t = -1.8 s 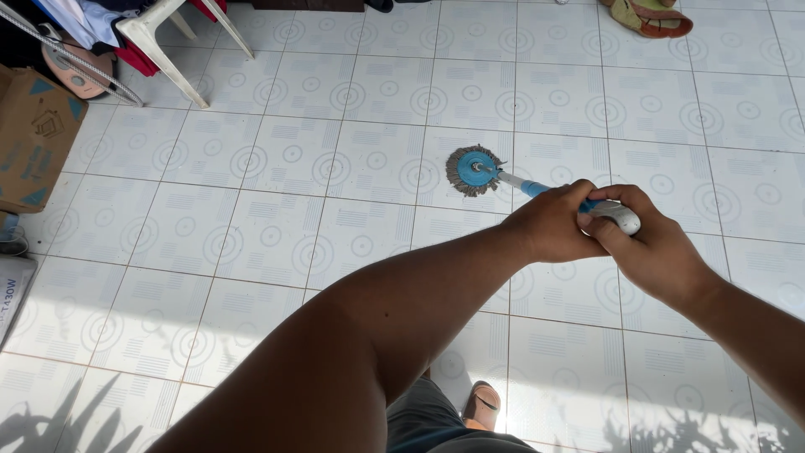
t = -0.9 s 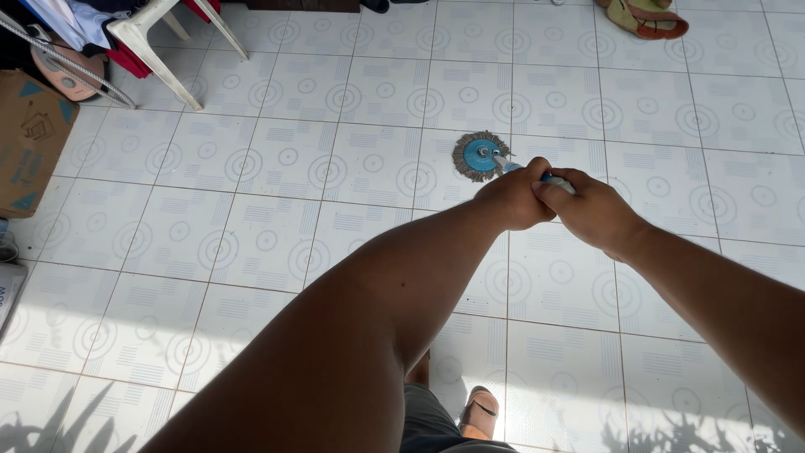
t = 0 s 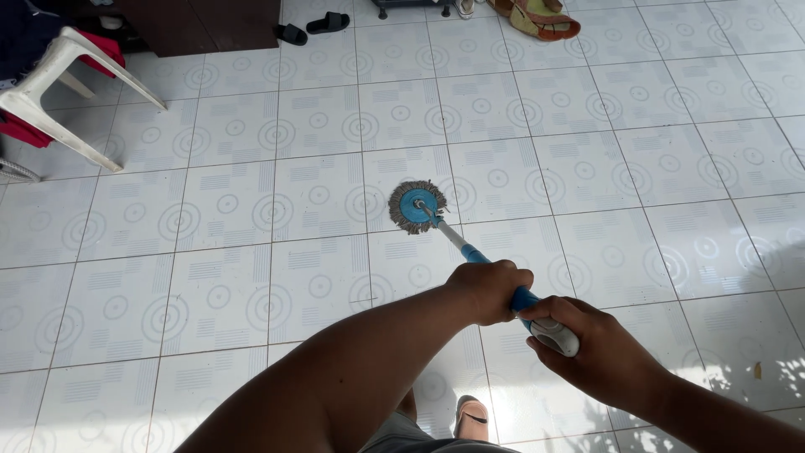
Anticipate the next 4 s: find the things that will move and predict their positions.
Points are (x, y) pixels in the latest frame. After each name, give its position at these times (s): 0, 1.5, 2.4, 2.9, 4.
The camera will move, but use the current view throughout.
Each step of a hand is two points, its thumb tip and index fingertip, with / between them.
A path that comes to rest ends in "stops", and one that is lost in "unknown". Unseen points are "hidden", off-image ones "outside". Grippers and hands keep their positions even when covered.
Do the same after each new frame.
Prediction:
blue and white spin mop: (460, 244) (381, 171) (438, 210) (398, 176) (481, 179)
left hand: (512, 316)/(519, 294) (398, 227)/(406, 199) (496, 263)/(494, 244) (427, 222)/(431, 202) (508, 231)/(482, 178)
right hand: (533, 349)/(524, 315) (395, 232)/(392, 215) (499, 283)/(490, 259) (410, 225)/(410, 209) (496, 233)/(483, 202)

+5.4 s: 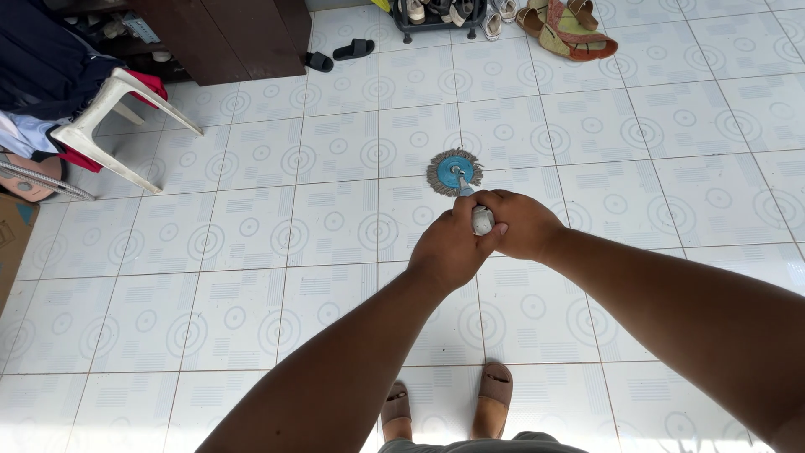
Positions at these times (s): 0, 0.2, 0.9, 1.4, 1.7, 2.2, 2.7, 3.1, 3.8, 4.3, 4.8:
blue and white spin mop: (464, 187) (471, 215) (507, 210) (507, 164) (500, 139) (449, 133) (466, 96) (480, 72) (565, 69) (595, 55) (653, 68)
left hand: (500, 225)/(472, 204) (510, 272)/(477, 244) (537, 254)/(510, 234) (546, 207)/(517, 179) (525, 172)/(503, 149) (474, 192)/(446, 171) (494, 139)/(468, 115) (514, 95)/(485, 85) (589, 115)/(564, 101) (623, 90)/(598, 78) (679, 126)/(659, 108)
right hand: (480, 237)/(474, 210) (490, 274)/(483, 245) (512, 258)/(509, 232) (520, 215)/(513, 186) (499, 180)/(494, 158) (453, 202)/(446, 171) (477, 151)/(468, 130) (494, 111)/(484, 97) (560, 123)/(556, 110) (598, 107)/(593, 91) (647, 142)/(642, 109)

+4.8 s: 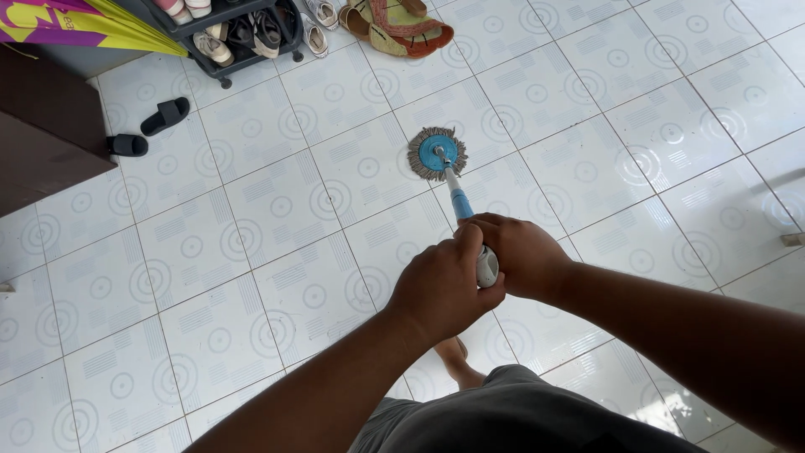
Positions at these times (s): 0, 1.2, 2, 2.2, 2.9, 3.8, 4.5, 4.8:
blue and white spin mop: (455, 190) (390, 206) (307, 274) (268, 310) (211, 300) (166, 404) outside outside
left hand: (503, 287)/(475, 254) (462, 267)/(416, 248) (396, 314)/(346, 308) (373, 321)/(313, 320) (267, 345)/(213, 314) (258, 362)/(238, 353) outside/(138, 447) outside
right hand: (481, 276)/(464, 230) (421, 277)/(404, 235) (360, 317)/(340, 288) (333, 350)/(309, 313) (268, 334)/(235, 307) (249, 407)/(237, 386) outside outside

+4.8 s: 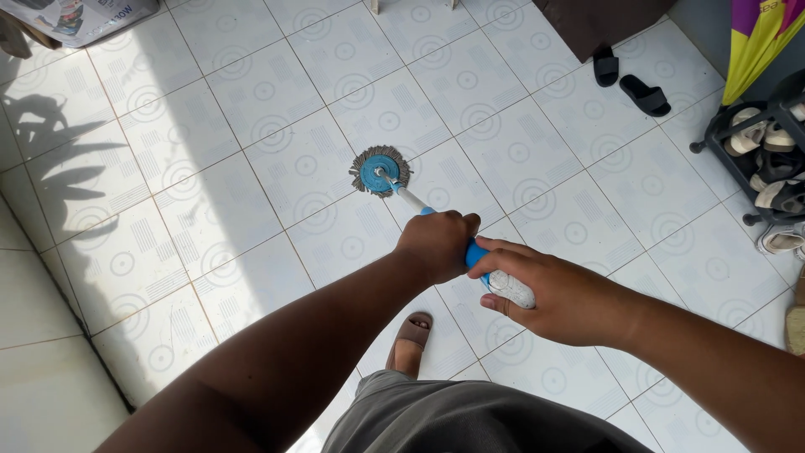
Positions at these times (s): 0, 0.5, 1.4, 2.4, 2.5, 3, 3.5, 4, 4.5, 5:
blue and white spin mop: (420, 206) (374, 150) (433, 161) (566, 157) (569, 141) (619, 142) (675, 158) (653, 133) (724, 178) (683, 103)
left hand: (471, 269)/(465, 239) (417, 186)/(418, 151) (476, 233)/(477, 186) (576, 223)/(578, 186) (571, 200)/(573, 156) (655, 195)/(647, 147) (717, 216)/(708, 177) (676, 197)/(671, 154) (777, 256)/(794, 234) (715, 156)/(725, 143)
right hand: (477, 309)/(473, 280) (407, 194)/(410, 165) (475, 234)/(474, 202) (598, 237)/(600, 199) (602, 206)/(603, 171) (690, 199)/(681, 165) (759, 219)/(752, 181) (712, 201)/(704, 167) outside (758, 151)/(766, 120)

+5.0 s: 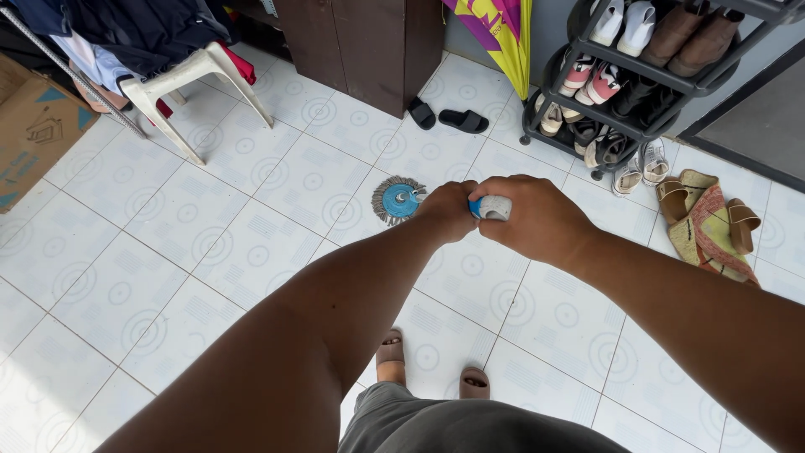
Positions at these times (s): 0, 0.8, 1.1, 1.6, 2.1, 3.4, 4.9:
blue and white spin mop: (420, 198) (324, 191) (246, 226) (182, 305) (264, 318) outside (327, 437)
left hand: (479, 221)/(483, 204) (375, 227)/(381, 196) (300, 258)/(299, 223) (269, 306)/(250, 286) (350, 303)/(325, 276) (267, 451)/(259, 411) outside/(413, 423)
right hand: (482, 231)/(476, 200) (367, 233)/(356, 212) (290, 267)/(272, 249) (258, 322)/(230, 307) (352, 311)/(325, 294) outside outside

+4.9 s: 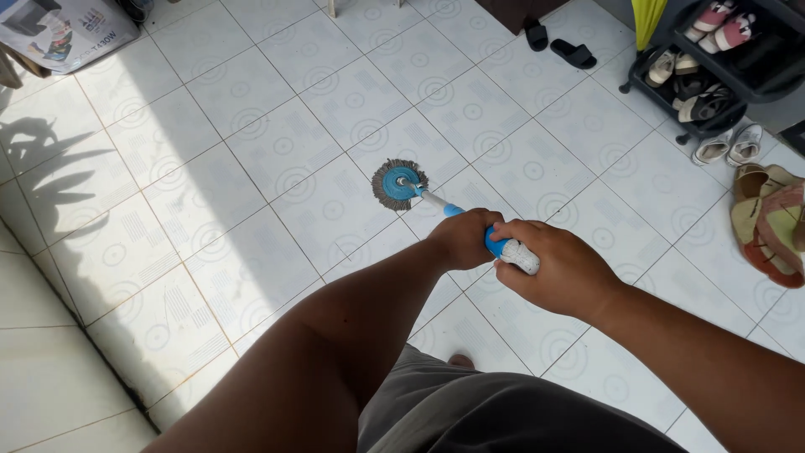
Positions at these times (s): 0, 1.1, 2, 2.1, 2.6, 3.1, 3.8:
blue and white spin mop: (444, 206) (433, 188) (276, 202) (290, 200) (414, 204) (559, 220) (515, 208)
left hand: (501, 261)/(501, 240) (447, 248)/(462, 219) (323, 243)/(326, 215) (339, 241)/(340, 210) (448, 254)/(456, 225) (585, 279)/(599, 258) (509, 231)/(504, 224)
right hand: (496, 271)/(494, 232) (435, 255)/(436, 226) (292, 256)/(276, 243) (312, 255)/(302, 243) (439, 265)/(435, 247) (566, 271)/(573, 263) (489, 224)/(494, 213)

